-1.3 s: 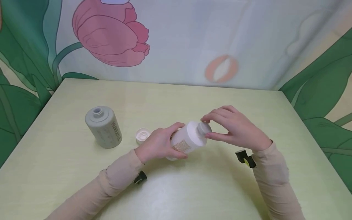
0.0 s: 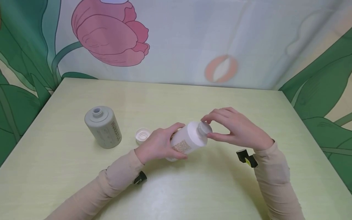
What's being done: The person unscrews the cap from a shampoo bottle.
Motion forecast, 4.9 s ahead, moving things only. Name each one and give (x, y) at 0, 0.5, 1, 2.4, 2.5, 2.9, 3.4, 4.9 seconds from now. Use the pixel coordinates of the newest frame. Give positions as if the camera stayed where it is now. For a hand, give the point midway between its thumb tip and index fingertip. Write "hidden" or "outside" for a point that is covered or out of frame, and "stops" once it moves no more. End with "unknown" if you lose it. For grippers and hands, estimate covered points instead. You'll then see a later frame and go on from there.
white shampoo bottle: (186, 139) (186, 140) (186, 139) (186, 140) (185, 140) (186, 140) (185, 141) (194, 143)
grey bottle cap: (205, 129) (204, 129) (204, 129) (204, 129) (204, 129) (205, 130) (205, 130) (235, 126)
left hand: (182, 140) (182, 140) (182, 140) (183, 140) (182, 141) (183, 141) (182, 141) (193, 141)
right hand: (199, 128) (199, 126) (198, 126) (197, 126) (197, 126) (198, 127) (198, 128) (223, 125)

